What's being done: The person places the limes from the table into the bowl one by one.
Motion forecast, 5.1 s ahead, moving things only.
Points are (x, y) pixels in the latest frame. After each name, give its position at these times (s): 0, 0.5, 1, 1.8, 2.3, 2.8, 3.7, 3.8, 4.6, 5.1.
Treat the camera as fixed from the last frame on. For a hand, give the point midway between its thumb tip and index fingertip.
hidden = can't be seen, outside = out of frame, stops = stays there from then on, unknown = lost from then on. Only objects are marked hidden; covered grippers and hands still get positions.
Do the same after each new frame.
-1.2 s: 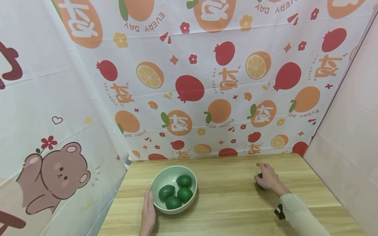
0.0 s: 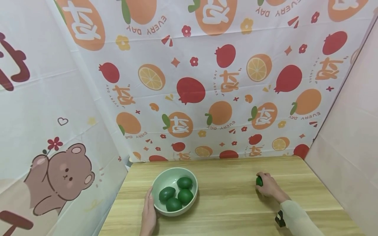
green lime: (261, 182) (261, 182) (258, 177) (251, 171) (244, 166) (235, 164) (219, 164) (217, 165) (204, 167) (195, 169)
right hand: (247, 181) (247, 181) (244, 177) (237, 170) (229, 166) (221, 164) (203, 164) (202, 164) (189, 166) (180, 168)

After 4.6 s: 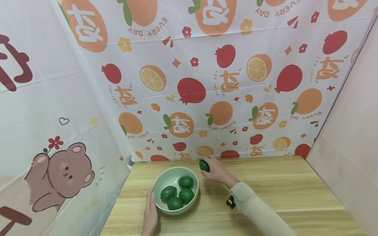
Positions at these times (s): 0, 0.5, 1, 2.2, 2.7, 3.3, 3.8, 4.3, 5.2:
green lime: (205, 166) (196, 168) (186, 173) (172, 179) (173, 181) (173, 184) stops
right hand: (190, 166) (181, 167) (171, 172) (159, 179) (159, 181) (159, 185) stops

